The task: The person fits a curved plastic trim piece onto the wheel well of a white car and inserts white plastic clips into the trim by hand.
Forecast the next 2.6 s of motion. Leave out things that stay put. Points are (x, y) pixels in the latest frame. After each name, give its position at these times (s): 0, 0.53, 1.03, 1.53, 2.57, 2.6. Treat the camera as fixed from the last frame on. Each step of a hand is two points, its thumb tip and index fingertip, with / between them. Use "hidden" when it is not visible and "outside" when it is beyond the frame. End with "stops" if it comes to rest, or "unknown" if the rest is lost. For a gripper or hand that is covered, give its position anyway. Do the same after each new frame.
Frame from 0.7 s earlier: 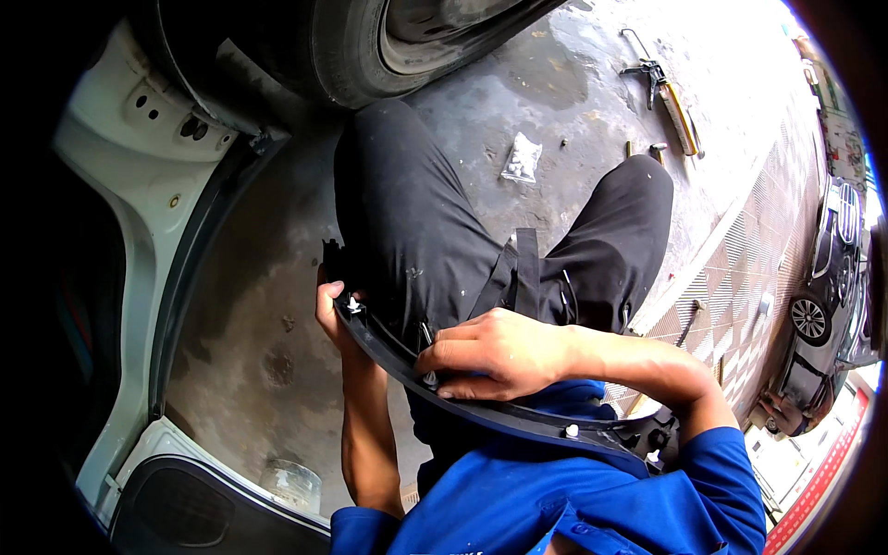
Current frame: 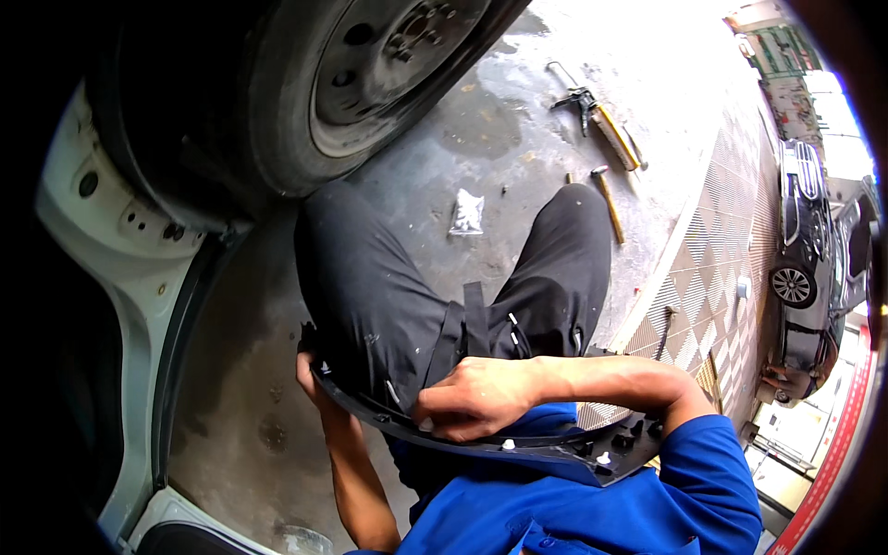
curved black plastic trim: (486, 451) (532, 450) stops
small white plastic clip: (426, 423) (422, 332) (413, 347) (419, 363) (364, 352) (365, 349)
left hand: (315, 345)/(329, 326) (296, 345)/(287, 327) (401, 360)/(403, 333) (411, 373)/(395, 353) (361, 365)/(363, 332) (364, 362)/(368, 332)
right hand: (448, 431)/(437, 415) (432, 349)/(422, 326) (427, 365)/(416, 343) (439, 362)/(423, 353) (430, 376)/(414, 335) (448, 383)/(434, 345)

